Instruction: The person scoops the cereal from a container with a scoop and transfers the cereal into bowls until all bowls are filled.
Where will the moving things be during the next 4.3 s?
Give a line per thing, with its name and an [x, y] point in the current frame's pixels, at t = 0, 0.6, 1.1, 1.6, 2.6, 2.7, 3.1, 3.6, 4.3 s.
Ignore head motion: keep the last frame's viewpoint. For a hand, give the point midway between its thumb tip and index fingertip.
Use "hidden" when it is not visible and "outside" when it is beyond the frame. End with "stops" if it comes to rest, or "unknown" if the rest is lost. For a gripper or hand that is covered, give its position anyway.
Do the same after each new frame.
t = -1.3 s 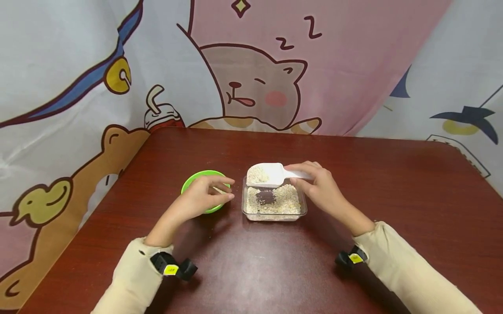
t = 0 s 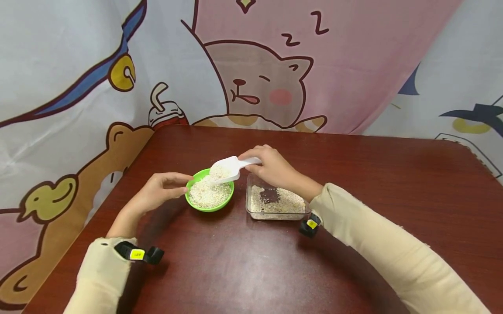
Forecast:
white plastic scoop: [230, 168] [216, 174] [221, 171] [229, 171] [242, 163] [248, 163] [270, 168] [291, 181] [290, 187]
right hand: [247, 164] [231, 165] [236, 163] [243, 163] [259, 155] [265, 156] [289, 160] [309, 175] [311, 183]

